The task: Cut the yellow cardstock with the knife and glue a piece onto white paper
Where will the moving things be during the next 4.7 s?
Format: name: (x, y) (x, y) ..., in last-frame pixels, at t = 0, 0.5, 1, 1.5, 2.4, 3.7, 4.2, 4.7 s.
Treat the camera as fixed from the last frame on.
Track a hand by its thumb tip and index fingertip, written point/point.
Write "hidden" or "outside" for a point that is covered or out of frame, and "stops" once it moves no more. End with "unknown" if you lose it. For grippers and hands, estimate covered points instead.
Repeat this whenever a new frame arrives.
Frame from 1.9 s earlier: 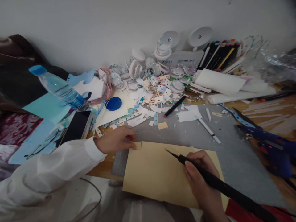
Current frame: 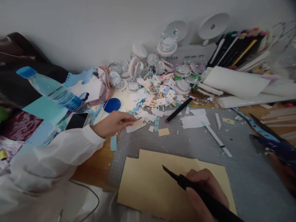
large yellow cardstock sheet: (172, 187) (172, 187) (169, 187) (168, 191) (167, 183) stops
black craft knife: (203, 197) (210, 203) (193, 199) (181, 197) (177, 187) (175, 183) (176, 185) (176, 185)
left hand: (135, 123)/(136, 122) (108, 126)/(130, 116) (149, 208)/(155, 177) (149, 208)/(154, 178) (144, 197)/(151, 185) (145, 197)/(151, 183) (151, 199)/(151, 170) (151, 197)/(152, 169)

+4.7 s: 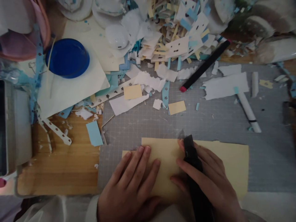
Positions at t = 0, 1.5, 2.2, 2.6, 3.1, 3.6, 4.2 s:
large yellow cardstock sheet: (178, 171) (181, 173) (183, 165) stops
black craft knife: (196, 179) hidden (188, 185) (184, 182) (176, 184) (176, 187) (176, 192)
left hand: (163, 195)/(159, 161) (167, 195)/(161, 156) (169, 190)/(161, 153) (168, 189)/(161, 152) (159, 182)/(159, 151) (158, 180)/(159, 150) (159, 184)/(159, 151)

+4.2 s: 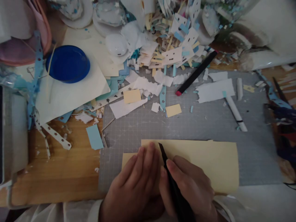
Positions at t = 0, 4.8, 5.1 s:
black craft knife: (176, 190) (238, 179) (229, 182)
left hand: (159, 185)/(158, 153) (169, 198)/(163, 168) (168, 196)/(163, 168)
right hand: (164, 166)/(164, 178) (218, 170)/(215, 165) (198, 175)/(196, 163)

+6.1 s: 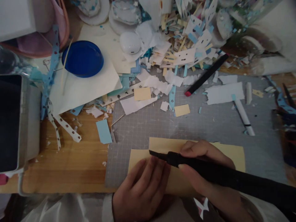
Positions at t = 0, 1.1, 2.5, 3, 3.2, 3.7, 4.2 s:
black craft knife: (223, 176) (236, 179) (278, 178) outside outside outside outside
left hand: (169, 193)/(167, 170) (172, 192)/(167, 166) (175, 193)/(168, 164) (152, 169)/(160, 151) (153, 151)/(158, 143) (154, 149)/(159, 147) (155, 148)/(153, 144)
right hand: (178, 161)/(187, 161) (186, 165)/(195, 166) (205, 161)/(214, 163) (260, 175)/(251, 171) unknown

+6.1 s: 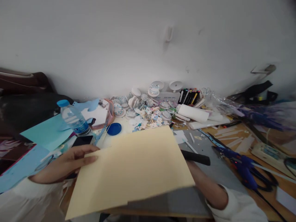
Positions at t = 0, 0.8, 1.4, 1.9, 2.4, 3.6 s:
large yellow cardstock sheet: (134, 168) (98, 107) (102, 110) stops
black craft knife: (194, 157) (180, 163) (192, 134) (191, 138) stops
torn white paper strip: (178, 138) (178, 138) (178, 138) (175, 138) (170, 143) (153, 174)
left hand: (99, 155)/(103, 153) (113, 109)/(113, 108) (147, 144)/(147, 149) unknown
right hand: (171, 150)/(167, 147) (164, 167)/(161, 154) (196, 141)/(185, 133) (181, 140)/(175, 135) (167, 146)/(168, 145) (156, 143)/(155, 137)

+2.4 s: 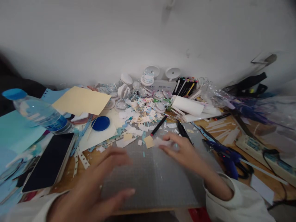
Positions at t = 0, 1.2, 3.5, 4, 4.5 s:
small yellow cardstock piece: (148, 141) (150, 141) (146, 177) (133, 172) (119, 170)
torn white paper strip: (163, 142) (144, 176) stops
left hand: (131, 187)/(131, 160) (132, 207)/(141, 186) (147, 181)/(145, 172) (131, 172)/(136, 163) (114, 173)/(123, 161)
right hand: (160, 146)/(161, 145) (148, 139)/(147, 133) (223, 162)/(235, 163) (219, 159)/(231, 163) unknown

